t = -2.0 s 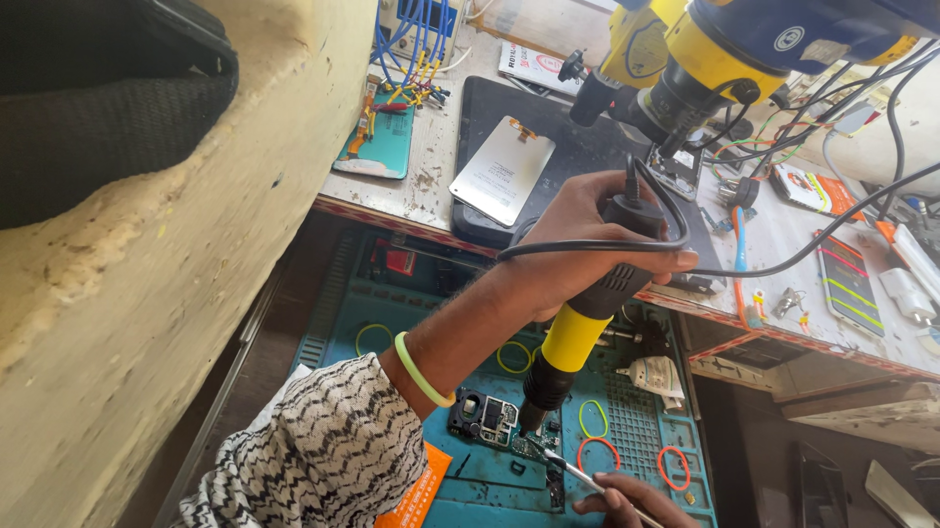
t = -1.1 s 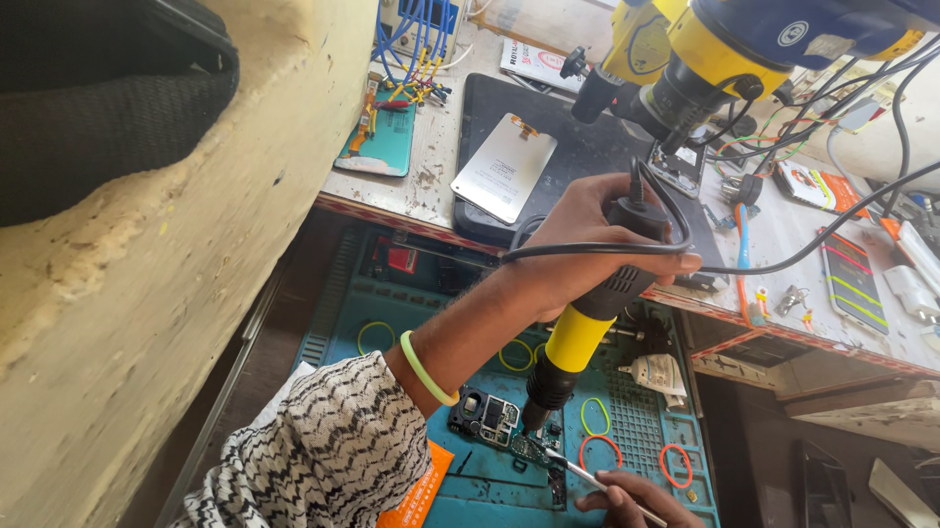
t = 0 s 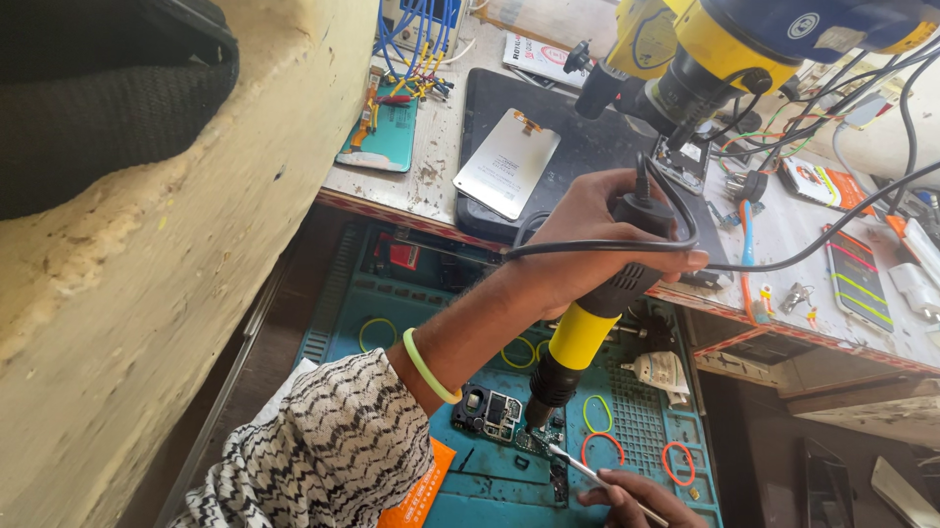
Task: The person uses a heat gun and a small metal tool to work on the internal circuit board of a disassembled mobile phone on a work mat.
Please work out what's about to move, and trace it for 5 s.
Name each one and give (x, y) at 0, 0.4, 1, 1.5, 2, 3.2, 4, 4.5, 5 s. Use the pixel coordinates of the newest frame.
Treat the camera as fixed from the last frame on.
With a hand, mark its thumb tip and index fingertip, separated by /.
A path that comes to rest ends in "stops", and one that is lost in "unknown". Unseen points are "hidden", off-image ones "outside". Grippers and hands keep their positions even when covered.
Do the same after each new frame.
yellow and black heat gun: (592, 314) (590, 311) (590, 312) (589, 311) (589, 311) (588, 310) (588, 310) (610, 347) (596, 317)
slim metal craft knife: (599, 481) (602, 481) (601, 482) (600, 480) (600, 479) (595, 483) (596, 479) (574, 492) (588, 482)
left hand: (695, 266)/(676, 232) (692, 264)/(670, 228) (692, 261)/(667, 227) (689, 262)/(666, 227) (688, 262)/(668, 223) (691, 259)/(667, 223) (691, 258)/(670, 219) (713, 291)/(687, 255) (702, 261)/(676, 224)

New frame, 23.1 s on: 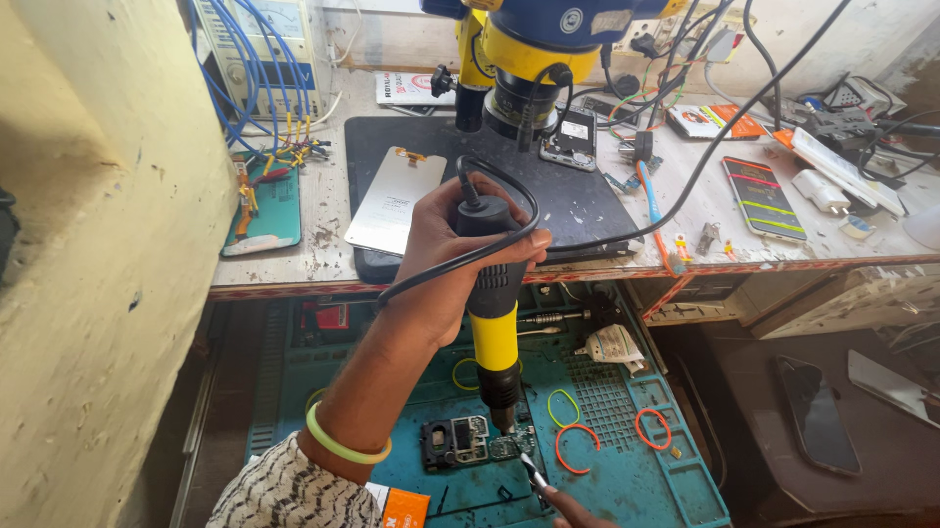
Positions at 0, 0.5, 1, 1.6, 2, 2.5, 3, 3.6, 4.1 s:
slim metal craft knife: hidden hidden (626, 476) (650, 464) (689, 473) (747, 460) (737, 492) (761, 513) outside
left hand: (544, 240)/(512, 217) (560, 257)/(531, 229) (555, 251)/(525, 226) (552, 253)/(522, 228) (555, 250)/(524, 225) (541, 247)/(511, 220) (537, 237)/(505, 214) (531, 231)/(496, 210) (523, 230)/(489, 211)

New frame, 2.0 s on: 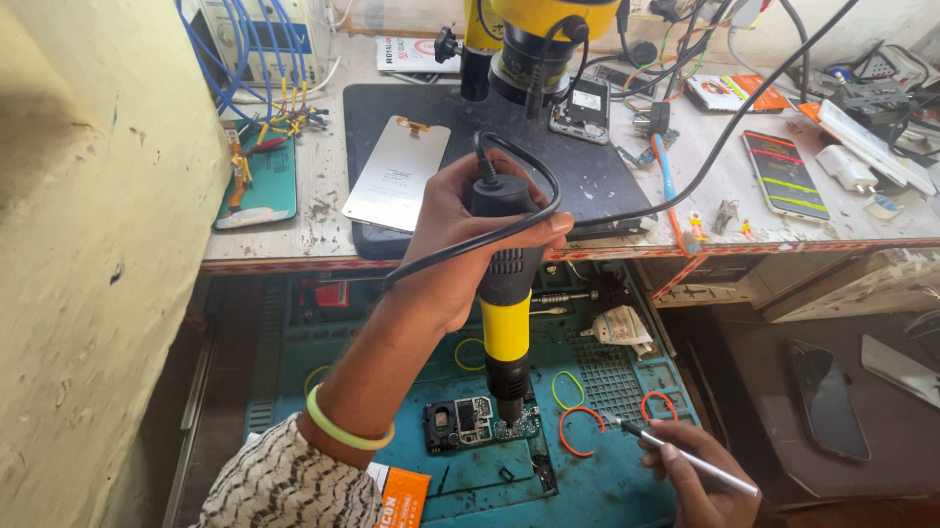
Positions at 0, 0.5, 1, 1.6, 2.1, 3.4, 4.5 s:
yellow and black heat gun: (505, 305) (500, 300) (503, 295) (499, 293) (493, 292) (488, 295) (487, 317)
slim metal craft knife: (687, 458) (749, 447) (736, 477) (758, 498) (771, 525) (783, 504) (605, 439)
left hand: (563, 225)/(530, 198) (548, 222)/(515, 192) (544, 211)/(510, 186) (537, 205)/(499, 182) (529, 203)/(492, 182) (527, 204)/(490, 182) (555, 237)/(524, 211)
right hand: (670, 450)/(662, 429) (807, 483)/(770, 475) (715, 469)/(703, 440) (734, 491)/(729, 480) outside/(759, 511) (772, 499)/(763, 488) (587, 430)/(576, 430)

